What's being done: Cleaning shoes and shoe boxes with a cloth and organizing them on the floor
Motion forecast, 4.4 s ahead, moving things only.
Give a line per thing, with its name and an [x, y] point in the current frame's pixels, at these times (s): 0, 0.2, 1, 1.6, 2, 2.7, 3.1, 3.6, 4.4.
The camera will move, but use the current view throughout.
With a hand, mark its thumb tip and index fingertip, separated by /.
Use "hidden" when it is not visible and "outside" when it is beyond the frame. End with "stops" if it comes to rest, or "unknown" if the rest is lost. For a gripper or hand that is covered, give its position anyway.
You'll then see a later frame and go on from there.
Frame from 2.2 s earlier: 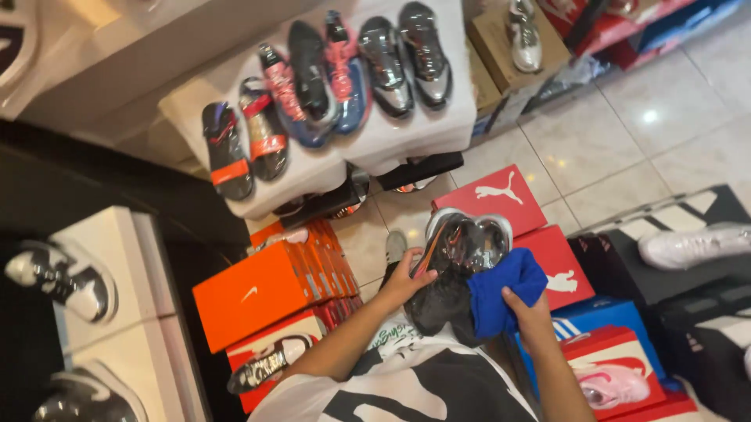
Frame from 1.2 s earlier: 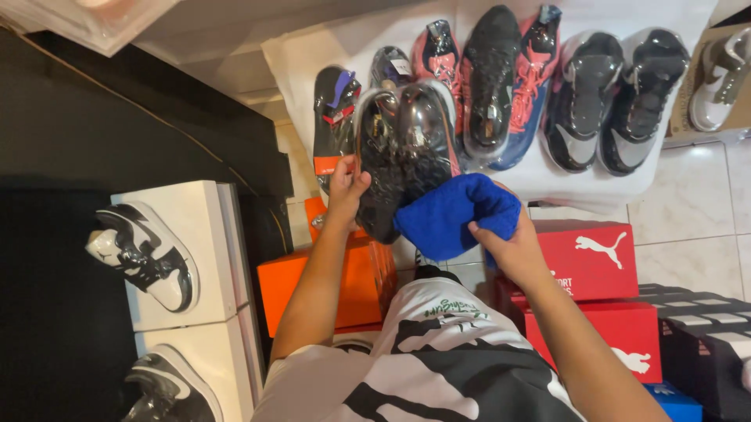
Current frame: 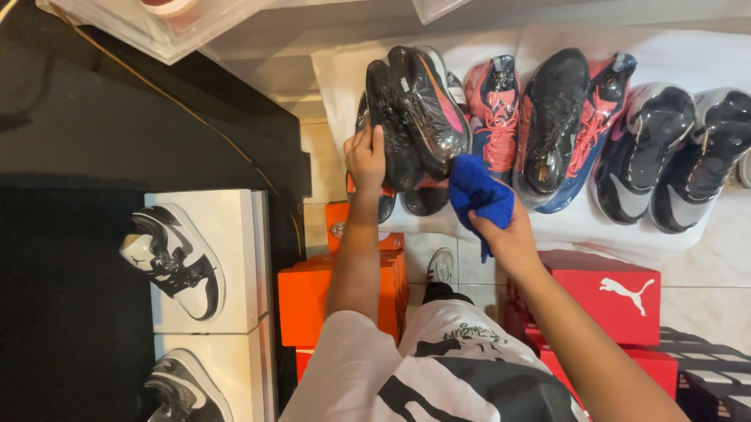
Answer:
blue cleaning cloth: [479, 196] [474, 192] [648, 406] [750, 388] [727, 360] outside outside outside outside
pair of plastic-wrapped black shoes: [413, 117] [412, 123] [543, 200] hidden hidden hidden hidden hidden hidden
red Puma shoe box: [601, 301] [601, 301] [601, 301] [620, 338] [616, 341] [644, 411] outside [649, 419] [666, 411]
left hand: [378, 130]/[371, 121] [378, 137]/[373, 125] [662, 415]/[672, 376] [641, 338]/[599, 318] [636, 332]/[623, 325] [668, 398]/[652, 376] [707, 402]/[714, 387] [708, 400]/[710, 390] [722, 413]/[713, 389]
right hand: [466, 218]/[485, 182] [461, 213]/[480, 178] [640, 409]/[639, 392] [743, 393]/outside [733, 366]/[725, 367] outside outside outside outside

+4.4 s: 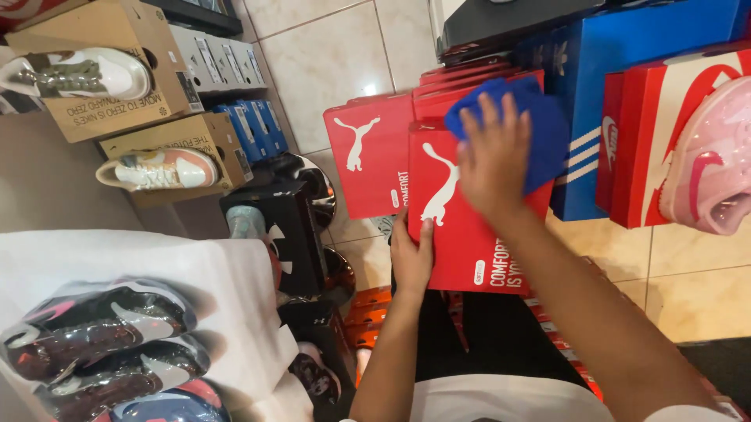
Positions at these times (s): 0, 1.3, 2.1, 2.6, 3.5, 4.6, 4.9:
blue cleaning cloth: [516, 129] [541, 179] [551, 290] [430, 298] [455, 322] [499, 162] [458, 222]
red Puma shoe box: [475, 205] [480, 229] [491, 227] [487, 215] [474, 209] [450, 224] [458, 219]
left hand: [432, 221]/[407, 205] [427, 220]/[398, 200] [428, 223]/[398, 204] [423, 217]/[391, 201] [448, 354]/[439, 278] [542, 140]/[533, 124] [483, 256]/[490, 225]
right hand: [465, 144]/[465, 112] [536, 189]/[543, 164] [569, 288]/[553, 278] [473, 282]/[460, 276] [464, 315]/[445, 288] [467, 251]/[496, 216] [465, 255]/[511, 224]

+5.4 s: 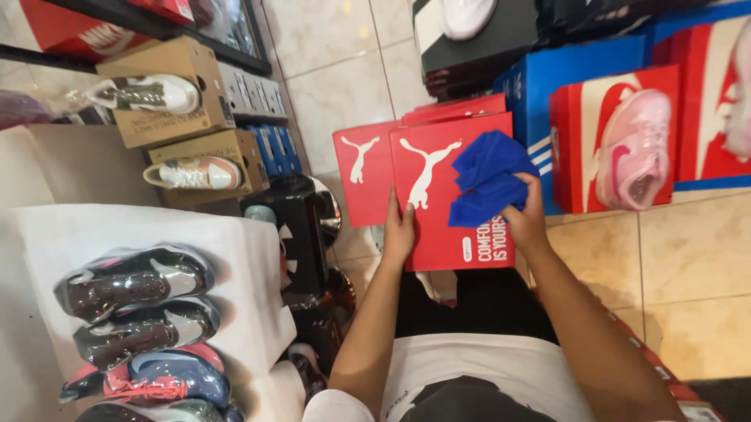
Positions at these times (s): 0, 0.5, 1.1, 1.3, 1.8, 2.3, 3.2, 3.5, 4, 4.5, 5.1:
blue cleaning cloth: [490, 178] [374, 231] [348, 228] [367, 172] [370, 153] [360, 145] [504, 286] [499, 325] outside outside outside
red Puma shoe box: [453, 191] [418, 211] [392, 189] [395, 185] [391, 181] [386, 181] [452, 188] [450, 223] [514, 330] outside outside
left hand: [414, 206]/[394, 186] [334, 237]/[327, 213] [308, 218]/[290, 187] [315, 224]/[293, 190] [303, 224]/[282, 192] [299, 229]/[275, 197] [433, 217]/[396, 194] [426, 241]/[393, 220] [465, 323]/[442, 274] [590, 418]/[561, 370] outside/[652, 369]
right hand: [496, 208]/[513, 175] [381, 268]/[391, 225] [347, 266]/[337, 228] [355, 220]/[357, 182] [361, 195]/[362, 154] [344, 191]/[355, 144] [494, 264]/[517, 239] [507, 298]/[507, 277] outside/[548, 404] outside outside

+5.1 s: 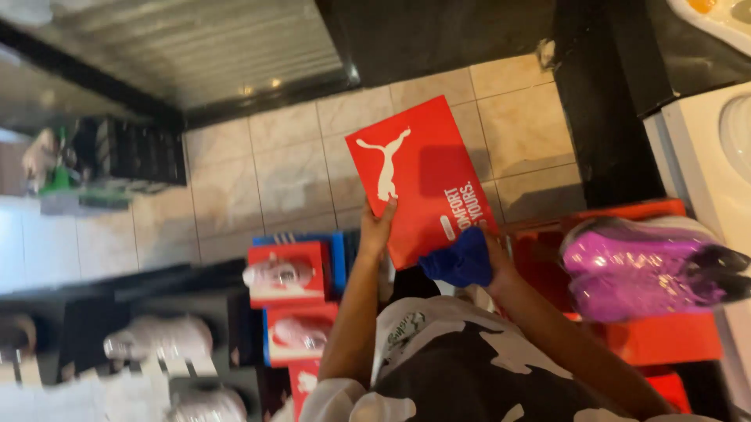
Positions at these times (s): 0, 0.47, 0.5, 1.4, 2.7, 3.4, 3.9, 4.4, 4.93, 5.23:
blue cleaning cloth: [459, 260] [454, 207] [458, 201] [514, 40] [688, 168] [578, 406] outside outside [300, 336] [302, 307]
red Puma shoe box: [422, 182] [430, 140] [435, 135] outside [288, 330] stops
red Puma shoe box: [369, 391] [369, 391] [369, 391] [369, 391] [369, 391] [369, 391] [369, 391] [369, 391] [334, 335] [327, 311]
left hand: [399, 197]/[379, 192] [410, 148]/[396, 144] [411, 146]/[398, 143] outside [684, 161]/[704, 152] [599, 410]/outside outside outside [356, 359]/[365, 351] [344, 339]/[350, 330]
right hand: [478, 221]/[469, 234] [469, 182]/[438, 199] [469, 180]/[438, 196] [538, 145]/[511, 156] [688, 188]/[702, 202] [571, 397]/outside outside outside [298, 337]/[289, 329] [291, 311]/[288, 300]

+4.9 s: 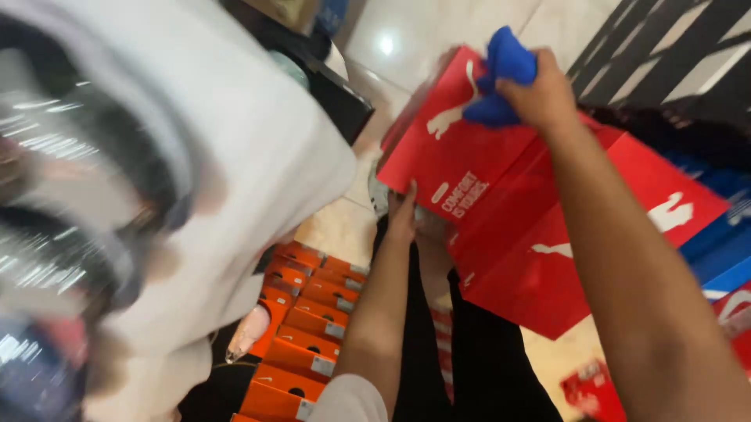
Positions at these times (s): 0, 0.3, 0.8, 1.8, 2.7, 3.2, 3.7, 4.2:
blue cleaning cloth: [501, 80] [533, 74] [585, 6] [594, 165] [550, 156] [601, 59] [518, 133] [587, 153]
red Puma shoe box: [458, 138] [490, 113] [534, 74] [568, 169] [594, 141] [560, 174] [563, 171] [539, 175]
left hand: [409, 180]/[402, 177] [437, 150]/[436, 147] [458, 143]/[452, 140] [505, 153]/[494, 135] [547, 204]/[550, 171] [593, 77]/[567, 56] [524, 136]/[507, 124] [571, 202]/[575, 157]
right hand: [504, 79]/[528, 54] [541, 48]/[555, 35] outside [563, 188]/[589, 141] [565, 194]/[604, 159] [535, 206]/[579, 176] [535, 203]/[578, 178] [555, 223]/[618, 190]

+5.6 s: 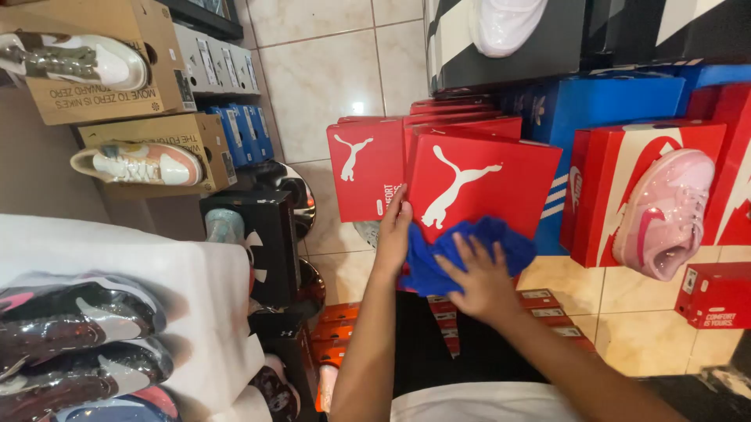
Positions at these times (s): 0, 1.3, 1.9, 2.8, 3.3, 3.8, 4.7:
blue cleaning cloth: [466, 256] [494, 212] [508, 234] [465, 277] [517, 210] [358, 266] [325, 235]
red Puma shoe box: [479, 211] [455, 194] [446, 190] [440, 185] [447, 200] [412, 228] [404, 219]
left hand: [410, 204]/[407, 184] [395, 207]/[387, 187] [385, 200]/[376, 182] [383, 206]/[367, 189] [380, 206]/[374, 187] [290, 264]/[296, 226] [273, 230]/[284, 208]
right hand: [453, 286]/[439, 250] [465, 242]/[494, 195] [504, 242]/[513, 233] [461, 272]/[470, 263] [515, 211]/[515, 211] [352, 305]/[347, 277] [327, 266]/[326, 204]

